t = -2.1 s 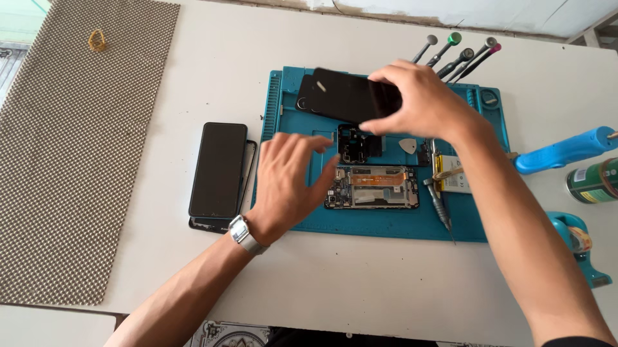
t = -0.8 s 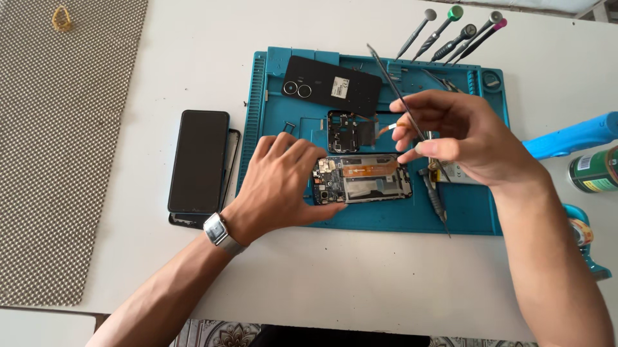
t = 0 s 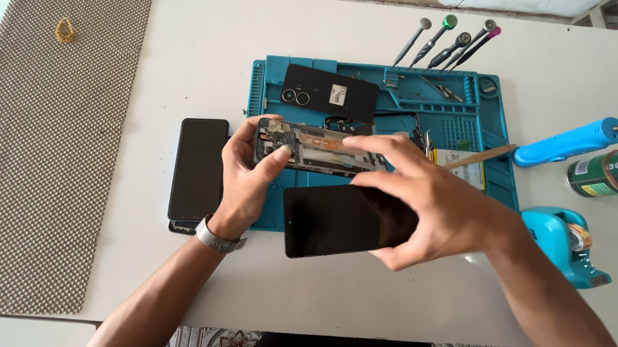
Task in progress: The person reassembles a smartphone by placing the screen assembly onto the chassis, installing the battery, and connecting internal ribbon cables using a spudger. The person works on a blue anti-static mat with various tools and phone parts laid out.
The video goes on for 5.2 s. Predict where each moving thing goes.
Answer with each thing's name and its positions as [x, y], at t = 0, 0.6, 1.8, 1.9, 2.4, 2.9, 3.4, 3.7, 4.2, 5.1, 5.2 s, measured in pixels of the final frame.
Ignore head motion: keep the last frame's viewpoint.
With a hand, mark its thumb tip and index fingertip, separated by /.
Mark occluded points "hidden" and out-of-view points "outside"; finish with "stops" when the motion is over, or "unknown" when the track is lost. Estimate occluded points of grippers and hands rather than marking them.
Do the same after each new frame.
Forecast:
black phone screen panel: [351, 221] [378, 233] [360, 195] [362, 194] [372, 182] [378, 179] [366, 186] [371, 217] [359, 199] [346, 194] [346, 195]
phone chassis with circuit board and orange ribbon cable: [321, 148] [317, 152] [311, 151] [313, 150] [321, 148] [321, 154] [337, 155] [330, 159] [317, 146] [311, 129] [310, 128]
left hand: [286, 151]/[282, 124] [274, 187]/[258, 117] [260, 204]/[253, 116] [258, 214]/[253, 117] [293, 222]/[264, 121] [302, 216]/[270, 128] [299, 169]/[293, 156] [290, 148]/[292, 157] [285, 147]/[293, 138] [287, 149]/[284, 110] [284, 151]/[281, 110]
right hand: [384, 258]/[360, 193] [403, 272]/[381, 199] [373, 208]/[395, 186] [371, 208]/[394, 184] [377, 193]/[401, 169] [378, 183]/[393, 152] [384, 210]/[394, 165] [407, 250]/[371, 195] [403, 219]/[359, 189] [387, 223]/[346, 185] [388, 224]/[344, 187]

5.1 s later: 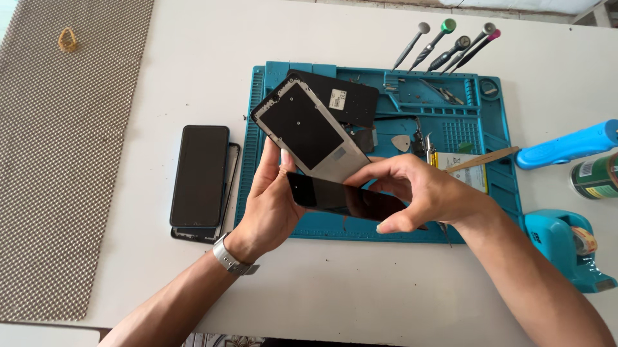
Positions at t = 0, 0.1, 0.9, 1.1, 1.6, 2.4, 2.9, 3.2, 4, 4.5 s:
black phone screen panel: [348, 199] [347, 200] [383, 161] [359, 179] [346, 237] [371, 172] [366, 131] [356, 136] [331, 150] [331, 143]
phone chassis with circuit board and orange ribbon cable: [311, 135] [309, 134] [308, 137] [311, 131] [315, 140] [315, 143] [319, 140] [315, 139] [315, 140] [328, 145]
left hand: [288, 154]/[284, 115] [285, 157]/[281, 116] [286, 153]/[273, 110] [292, 160]/[280, 115] [292, 159]/[286, 111] [295, 159]/[293, 116] [294, 157]/[288, 113] [294, 156]/[286, 112] [301, 162]/[296, 119] [315, 171]/[308, 127]
right hand: [389, 228]/[348, 190] [390, 229]/[346, 191] [407, 204]/[370, 145] [392, 222]/[357, 160] [386, 269]/[355, 208] [406, 217]/[368, 151] [385, 184]/[374, 127] [377, 181]/[360, 141] [331, 196]/[358, 132] [327, 184]/[362, 127]

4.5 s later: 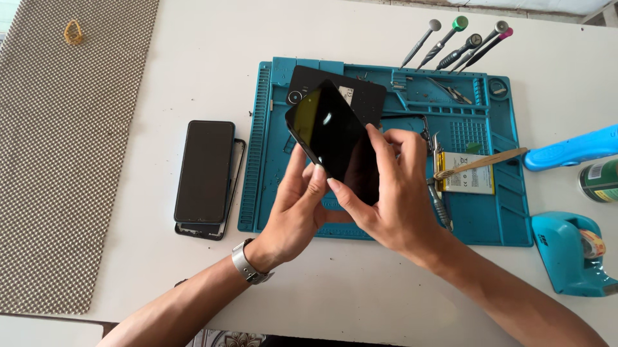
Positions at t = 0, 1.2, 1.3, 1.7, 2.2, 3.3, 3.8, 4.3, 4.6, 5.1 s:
black phone screen panel: [338, 142] [335, 141] [335, 142] [335, 141] [327, 151] hidden hidden hidden hidden hidden
phone chassis with circuit board and orange ribbon cable: [335, 144] hidden hidden hidden [331, 149] [364, 187] [364, 188] [362, 187] [365, 191] [364, 193]
left hand: [321, 171]/[315, 124] [319, 166]/[311, 121] [320, 167]/[310, 121] [323, 169]/[313, 122] [311, 162]/[317, 130] [306, 162]/[343, 163] [333, 179]/[342, 182] [325, 173]/[333, 181] [331, 177]/[341, 180] [342, 190]/[341, 183]
right hand: [334, 183]/[371, 126] [332, 182]/[364, 126] [329, 187]/[364, 128] [327, 188]/[368, 126] [349, 180]/[366, 169] [382, 241]/[410, 181] [418, 184]/[403, 184] [396, 223]/[403, 205] [387, 219]/[386, 204] [392, 212]/[398, 208]

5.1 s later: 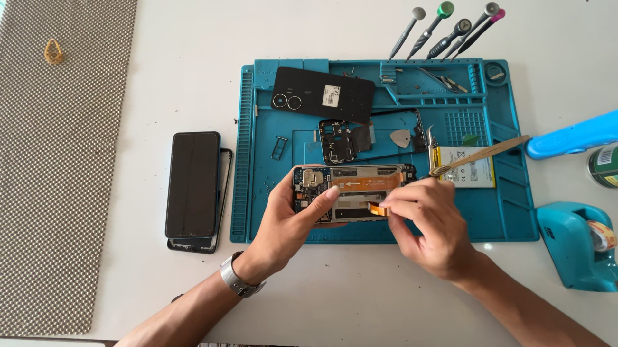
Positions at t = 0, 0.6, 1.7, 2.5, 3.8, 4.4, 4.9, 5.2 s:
phone chassis with circuit board and orange ribbon cable: [354, 194] [359, 198] [368, 206] [368, 209] [370, 211] stops
left hand: [331, 193]/[331, 184] [329, 190]/[337, 182] [341, 212]/[332, 167] [339, 209]/[339, 171] [338, 212]/[339, 175] [337, 213]/[340, 176] stops
right hand: [385, 211]/[389, 208] [383, 229]/[367, 211] [366, 240]/[360, 221] [362, 245]/[349, 219] [368, 249]/[351, 221] [365, 254]/[352, 225] stops

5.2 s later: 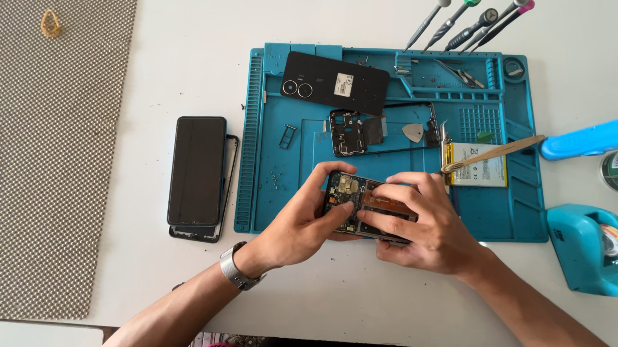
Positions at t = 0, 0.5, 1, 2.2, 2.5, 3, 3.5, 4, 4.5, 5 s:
phone chassis with circuit board and orange ribbon cable: [380, 209] [380, 209] [380, 206] [369, 184] [362, 189] [361, 192] [368, 192] [377, 208] stops
left hand: [348, 207]/[354, 172] [347, 207]/[353, 170] [347, 207]/[352, 172] [335, 188]/[332, 149] [352, 200]/[326, 159] [349, 198]/[323, 159] [354, 214]/[331, 159] [359, 225]/[348, 174] [357, 211]/[354, 174] [354, 212]/[354, 176]
right hand: [375, 246]/[363, 219] [369, 245]/[359, 217] [373, 241]/[359, 214] [387, 217]/[388, 210] [384, 225]/[381, 222] [377, 231]/[383, 228] [379, 243]/[383, 241] [358, 263]/[354, 208] [357, 256]/[362, 205] [363, 252]/[366, 206]

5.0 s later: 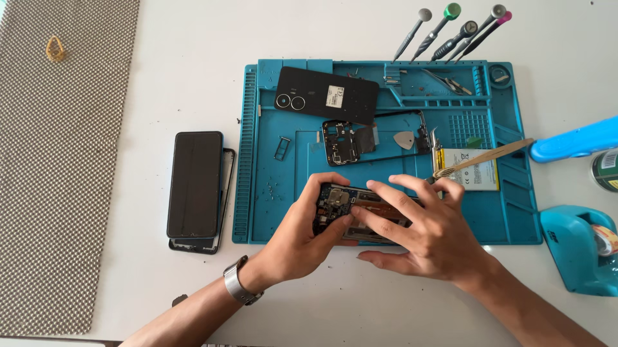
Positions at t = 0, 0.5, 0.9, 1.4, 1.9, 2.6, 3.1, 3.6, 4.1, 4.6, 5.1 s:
phone chassis with circuit board and orange ribbon cable: [373, 216] [369, 217] [361, 216] [361, 218] [359, 211] [360, 213] [371, 214] [391, 173] [371, 195] [368, 202] [370, 205]
left hand: [348, 221]/[347, 185] [344, 215]/[346, 185] [340, 205]/[337, 181] [340, 205]/[337, 184] [334, 196]/[332, 178] [335, 197]/[335, 179] [337, 200]/[350, 184] [324, 186]/[328, 157] [309, 177]/[309, 156] [342, 232]/[339, 175] [354, 238]/[352, 212]
right hand: [359, 260]/[359, 215] [361, 258]/[358, 216] [374, 256]/[373, 192] [378, 255]/[374, 202] [376, 247]/[387, 182] [375, 249]/[372, 194] [378, 253]/[353, 214] [404, 206]/[421, 145] [384, 228]/[382, 163] [380, 231]/[383, 172] [388, 183]/[391, 182]

